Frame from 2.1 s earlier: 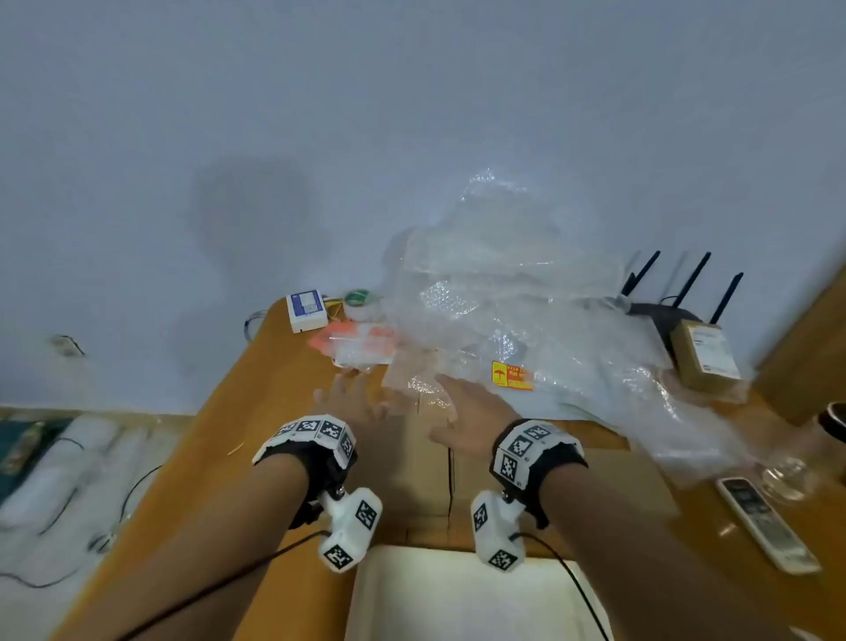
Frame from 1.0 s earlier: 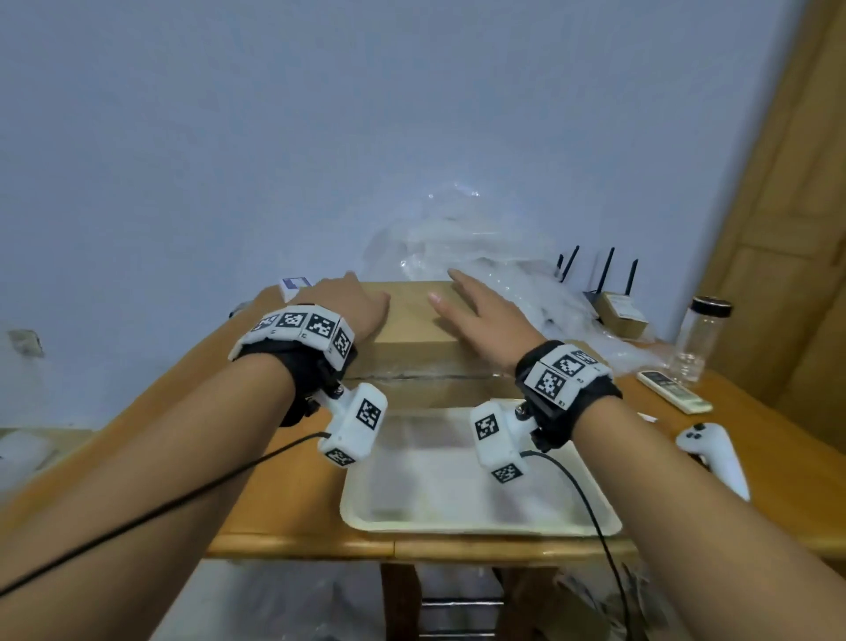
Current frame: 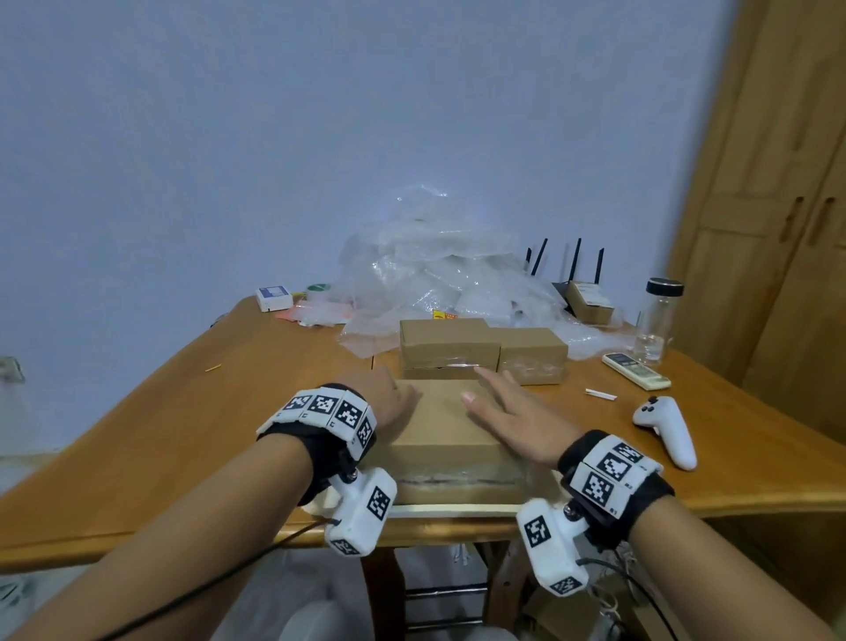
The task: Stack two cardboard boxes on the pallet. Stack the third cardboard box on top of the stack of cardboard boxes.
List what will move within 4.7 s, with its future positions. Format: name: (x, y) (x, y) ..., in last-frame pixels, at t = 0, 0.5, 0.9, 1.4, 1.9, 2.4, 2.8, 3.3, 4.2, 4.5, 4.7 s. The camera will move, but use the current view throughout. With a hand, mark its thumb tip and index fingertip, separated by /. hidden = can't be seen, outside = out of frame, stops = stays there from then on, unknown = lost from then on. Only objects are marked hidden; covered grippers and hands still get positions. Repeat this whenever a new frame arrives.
large flat cardboard box: (447, 436) (439, 456) stops
medium cardboard box: (448, 348) (448, 348) (447, 345) (438, 317) (444, 302) (443, 368) (446, 375) (444, 378) (438, 363) stops
left hand: (413, 380)/(378, 388) (433, 310)/(401, 305) (434, 329)/(411, 339) (413, 306)/(400, 320) (406, 290)/(383, 307) (401, 352)/(369, 370) (379, 345)/(346, 316) (379, 363)/(368, 353) (376, 364)/(400, 393) (351, 332)/(363, 350) (335, 271)/(351, 298)
right hand: (464, 391)/(471, 366) (471, 324)/(484, 311) (471, 334)/(486, 321) (459, 294)/(472, 292) (477, 282)/(490, 273) (489, 371)/(497, 333) (506, 367)/(533, 328) (500, 400)/(509, 365) (529, 369)/(508, 372) (548, 357)/(525, 361) (566, 314)/(556, 325)

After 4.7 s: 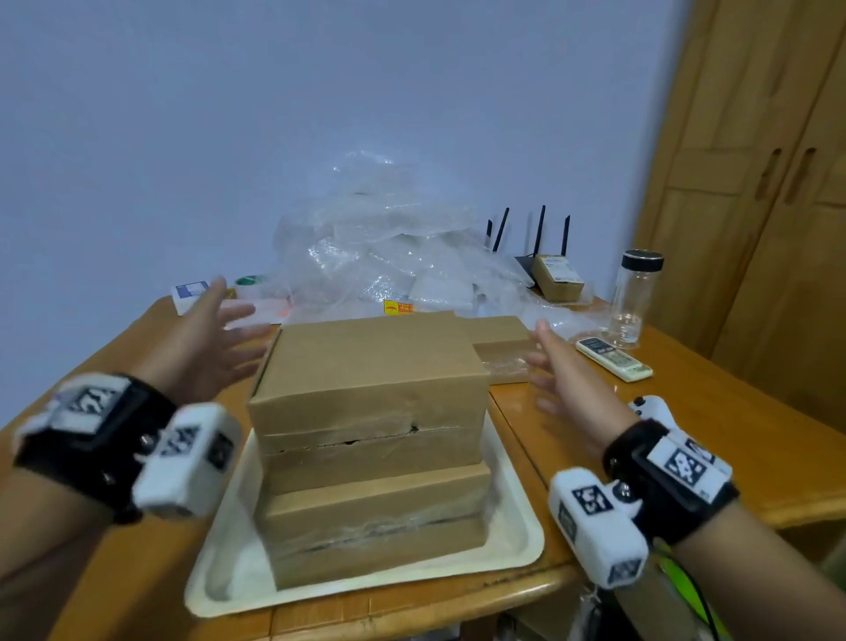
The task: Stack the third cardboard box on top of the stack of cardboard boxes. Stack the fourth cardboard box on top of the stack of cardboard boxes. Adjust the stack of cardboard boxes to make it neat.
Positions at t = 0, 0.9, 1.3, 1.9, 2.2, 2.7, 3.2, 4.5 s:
medium cardboard box: (370, 400) (370, 400) (370, 400) (370, 400) (370, 400) (370, 400) (370, 400) (369, 424)
small taped cardboard box: (502, 349) (486, 349) (482, 350) (470, 217) (436, 169) (366, 274) (367, 313) (364, 316)
white plastic tray: (368, 529) (368, 529) (368, 529) (368, 529) (368, 529) (368, 529) (368, 529) (384, 532)
left hand: (222, 276)/(260, 306) (466, 289)/(451, 299) (490, 321)/(464, 335) (468, 183)/(453, 177) (422, 182)/(380, 86) (325, 298)/(264, 189) (315, 338)/(238, 252) (315, 532)/(266, 453)
right hand: (538, 316)/(526, 324) (490, 338)/(512, 309) (487, 349)/(500, 320) (488, 220)/(496, 186) (448, 170)/(460, 117) (394, 268)/(427, 195) (416, 312)/(481, 233) (412, 492)/(460, 395)

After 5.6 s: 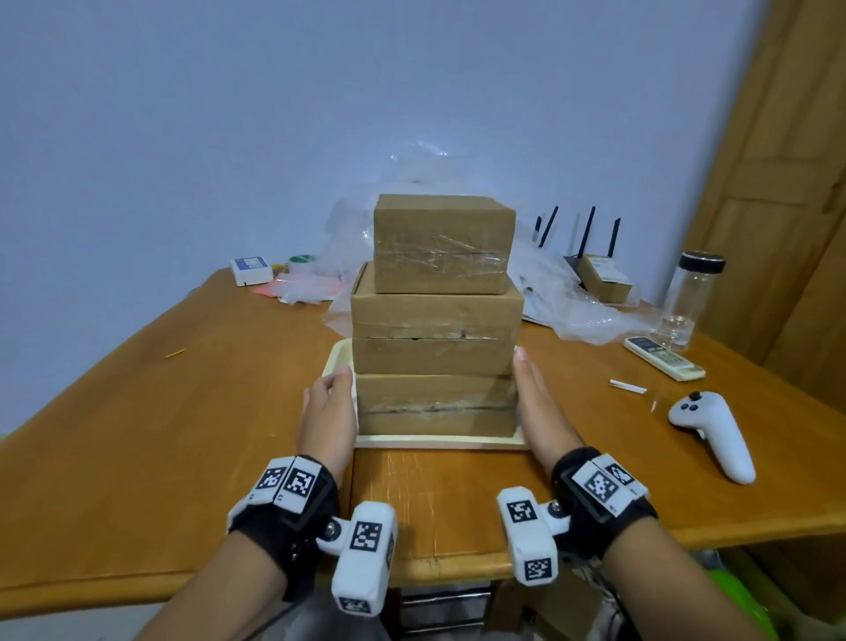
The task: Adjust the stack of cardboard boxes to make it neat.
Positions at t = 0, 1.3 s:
large flat cardboard box: (435, 403) (431, 333)
medium cardboard box: (435, 328) (431, 277)
small taped cardboard box: (443, 243) (436, 215)
white plastic tray: (434, 412) (431, 345)
left hand: (340, 365)/(349, 371) (362, 306)/(363, 313)
right hand: (523, 344)/(505, 340) (488, 289)/(483, 294)

